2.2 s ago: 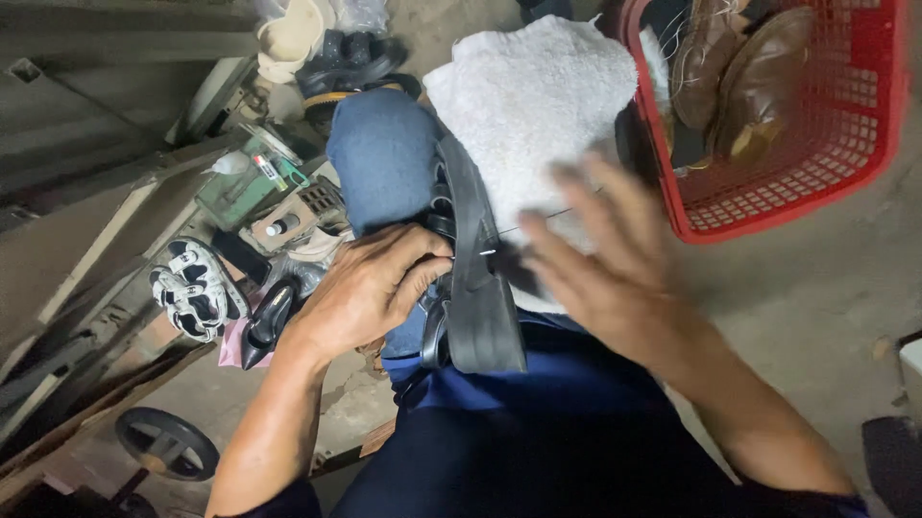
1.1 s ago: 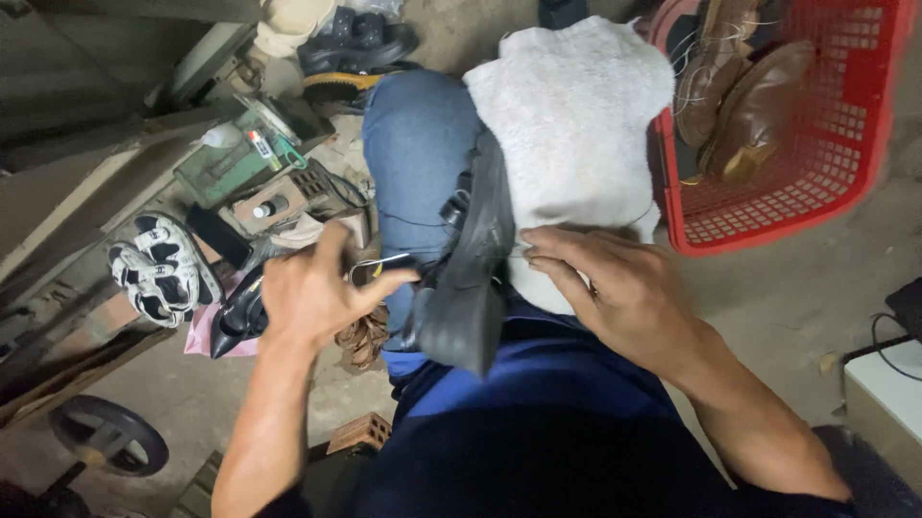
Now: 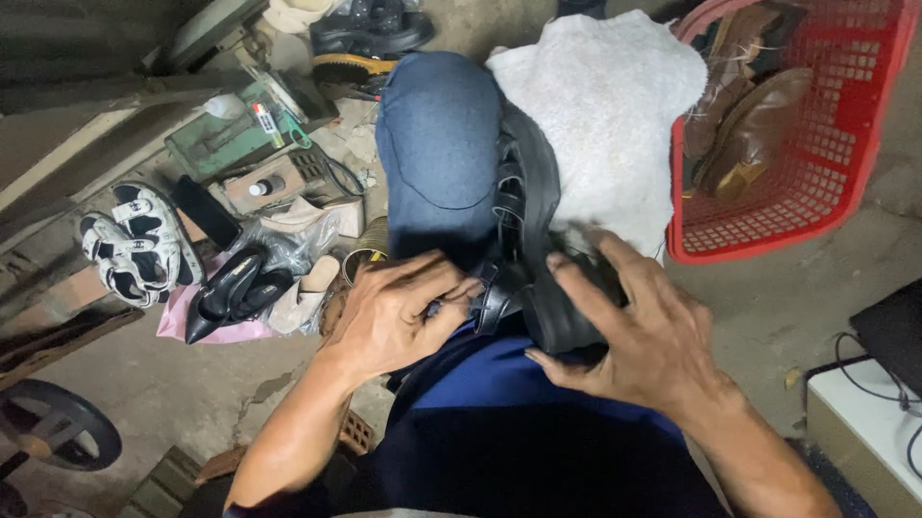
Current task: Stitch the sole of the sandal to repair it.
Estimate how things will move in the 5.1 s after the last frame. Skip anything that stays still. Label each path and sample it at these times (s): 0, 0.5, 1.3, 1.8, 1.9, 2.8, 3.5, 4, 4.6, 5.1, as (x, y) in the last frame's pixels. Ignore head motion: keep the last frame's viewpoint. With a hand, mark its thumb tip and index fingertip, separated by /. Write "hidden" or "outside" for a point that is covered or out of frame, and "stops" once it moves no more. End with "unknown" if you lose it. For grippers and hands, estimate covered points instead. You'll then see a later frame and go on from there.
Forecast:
black platform sandal: (533, 237) (547, 235) (526, 214) (526, 219) (555, 225) (604, 217) (605, 214) (564, 231) (579, 194) (580, 218)
stitching awl: (449, 299) (505, 249) (417, 240) (343, 233) (426, 215) (583, 279) (588, 268) (539, 259) (552, 241) (522, 246)
black thread: (537, 274) (490, 252) (604, 220) (432, 180) stops
left hand: (464, 285)/(448, 305) (504, 221)/(509, 211) (404, 242)/(399, 268) (370, 256)/(352, 198) (422, 284)/(401, 219) (554, 327)/(586, 287) (562, 306)/(590, 268) (507, 300)/(525, 265) (515, 274)/(554, 239) (518, 266)/(540, 240)
right hand: (528, 350)/(557, 258) (546, 352)/(583, 248) (750, 198)/(739, 209) (514, 327)/(551, 239) (594, 314)/(609, 230) (691, 266)/(660, 251) (649, 250)/(658, 247) (581, 282)/(590, 259) (582, 277)/(581, 285) (545, 310)/(638, 252)

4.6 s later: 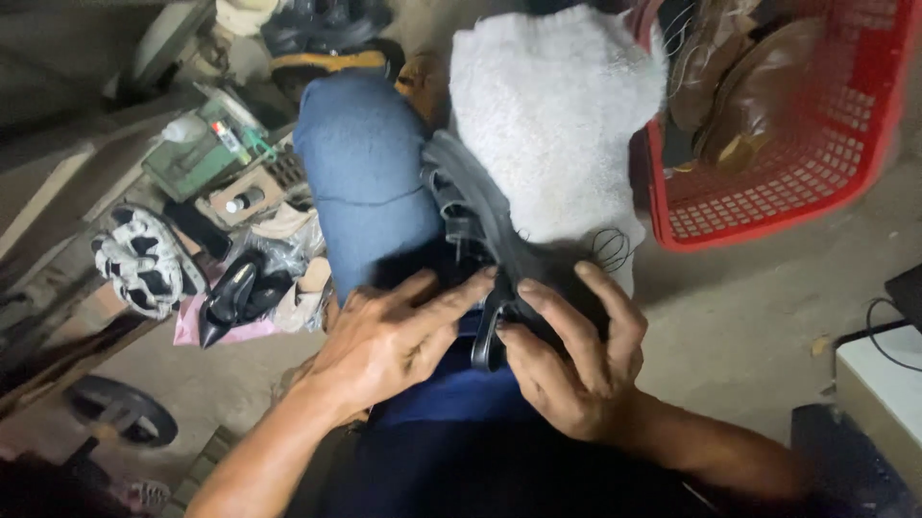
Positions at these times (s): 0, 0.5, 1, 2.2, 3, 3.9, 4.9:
black platform sandal: (493, 242) (497, 262) (461, 274) (435, 285) (446, 274) (484, 257) (489, 265)
stitching awl: (487, 276) (456, 283) (426, 290) (317, 303) (396, 289) (418, 295) (355, 327)
black thread: (608, 248) (608, 248) (608, 248) (490, 276) (377, 206) (363, 211) (567, 278)
left hand: (451, 312)/(487, 276) (452, 305)/(470, 280) (409, 296)/(416, 294) (348, 331)/(295, 282) (383, 292)/(394, 263) (407, 289)/(413, 290) (372, 333)/(369, 338)
right hand: (508, 324)/(509, 331) (482, 350)/(567, 295) (547, 288)/(564, 268) (511, 302)/(495, 282) (402, 404)/(408, 326) (496, 362)/(474, 325) (659, 231)/(650, 242)

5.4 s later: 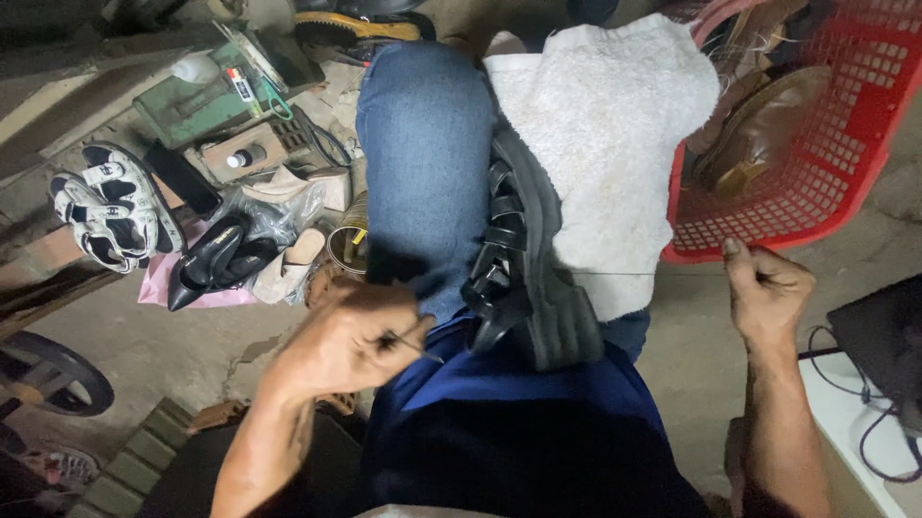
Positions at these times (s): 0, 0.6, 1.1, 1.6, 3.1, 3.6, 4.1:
black platform sandal: (530, 248) (541, 241) (576, 236) (570, 236) (550, 259) (550, 246) (537, 240)
stitching awl: (411, 347) (373, 267) (577, 366) (584, 344) hidden hidden hidden
black thread: (619, 273) (653, 289) stops
left hand: (421, 331)/(393, 356) (357, 344)/(338, 294) (523, 394)/(554, 369) (551, 377)/(576, 350) (455, 330)/(469, 309) (468, 308)/(493, 290) (498, 282)/(471, 290)
right hand: (732, 245)/(748, 290) (552, 356)/(595, 280) (696, 298)/(681, 249) (670, 265)/(686, 242) (539, 374)/(625, 283) (529, 363)/(626, 280) (499, 368)/(599, 274)

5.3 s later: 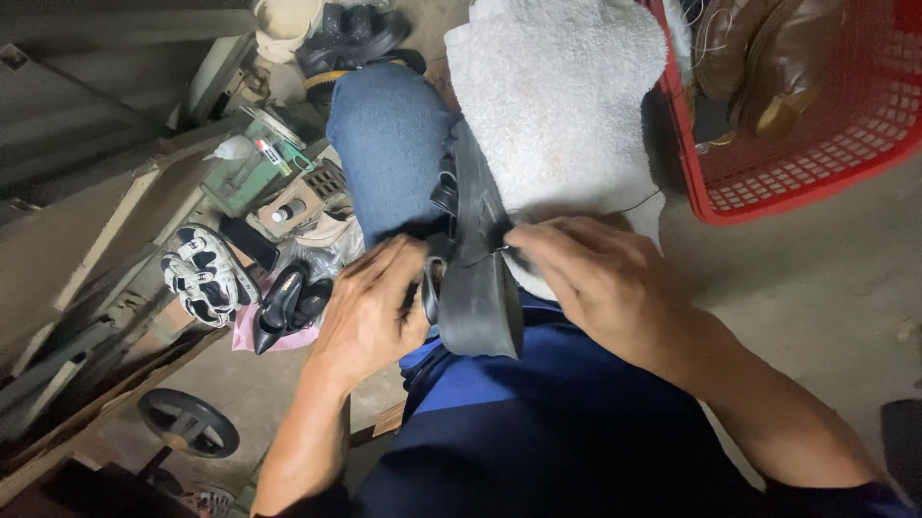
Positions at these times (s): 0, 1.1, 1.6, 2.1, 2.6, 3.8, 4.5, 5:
black platform sandal: (473, 245) (452, 253) (486, 248) (477, 245) (510, 235) (539, 216) (519, 230) (458, 255)
stitching awl: (429, 260) (372, 279) (395, 293) (367, 299) (435, 322) (499, 301) (467, 332) (363, 384)
black thread: (504, 248) (490, 265) (546, 297) (472, 247) hidden hidden hidden (569, 268)
left hand: (409, 290)/(424, 272) (411, 300)/(369, 261) (414, 296)/(396, 288) (392, 282)/(383, 261) (454, 335)/(483, 315) (476, 262)/(496, 248) (495, 342)/(492, 341) (349, 398)/(366, 398)
right hand: (532, 252)/(514, 234) (493, 277)/(465, 238) (594, 314)/(564, 325) (471, 378)/(481, 254) (522, 345)/(547, 244) (619, 311)/(634, 239) (591, 326)/(609, 250) (655, 266)/(667, 265)

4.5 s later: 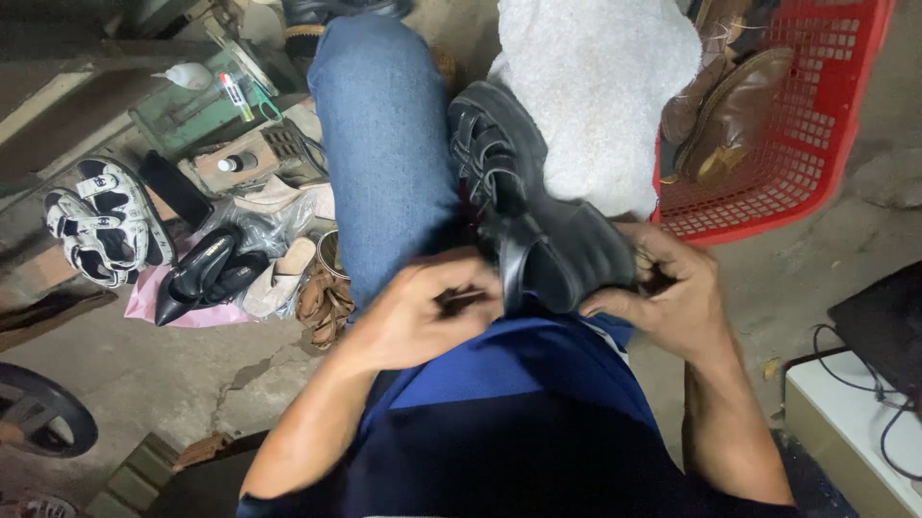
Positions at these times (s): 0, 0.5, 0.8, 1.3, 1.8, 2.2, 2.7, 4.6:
black platform sandal: (533, 201) (484, 207) (484, 207) (497, 206) (549, 186) (561, 180) (563, 180) (412, 194)
stitching awl: (468, 295) (351, 335) (298, 323) (364, 233) (550, 274) (574, 250) (560, 247) (439, 245)
black thread: hidden (576, 243) (583, 230) (408, 222) stops
left hand: (496, 308)/(493, 306) (335, 347)/(351, 352) (395, 329)/(385, 356) (359, 284)/(341, 231) (510, 322)/(531, 284) (535, 291)/(567, 253) (523, 292)/(547, 254) (351, 200)/(345, 176)
right hand: (581, 307)/(604, 238) (635, 262)/(644, 264) (783, 187)/(787, 251) (505, 305)/(568, 203) (658, 263)/(629, 219) (659, 264)/(631, 197) (639, 274)/(625, 210) (655, 200)/(683, 183)

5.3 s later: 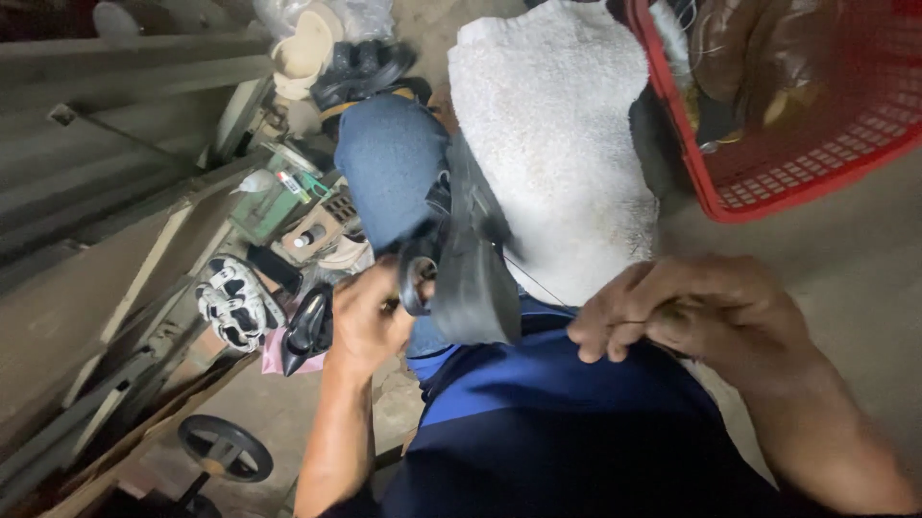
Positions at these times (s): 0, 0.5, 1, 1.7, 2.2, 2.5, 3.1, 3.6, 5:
black platform sandal: (464, 248) (488, 238) (473, 248) (460, 255) (442, 263) (435, 270) (438, 269) (459, 264) (479, 249)
stitching awl: (396, 302) hidden hidden (410, 293) (381, 307) (362, 317) (406, 308) (446, 329) (453, 321)
black thread: (545, 291) (545, 255) (506, 245) (495, 258) (493, 265) (522, 250) (538, 283) (544, 269) (566, 249)
left hand: (431, 290)/(417, 278) (459, 276)/(438, 289) (431, 301)/(432, 284) (441, 310)/(399, 281) (414, 311)/(377, 299) (387, 325)/(358, 306) (410, 305)/(424, 311) (441, 316)/(440, 282) (455, 293)/(449, 278)
right hand: (626, 313)/(610, 328) (568, 281)/(548, 259) (527, 276)/(513, 246) (538, 277)/(502, 259) (510, 251)/(483, 257) (557, 266)/(523, 264) (546, 397)/(535, 346) (505, 345)/(499, 271) (540, 340)/(529, 253)

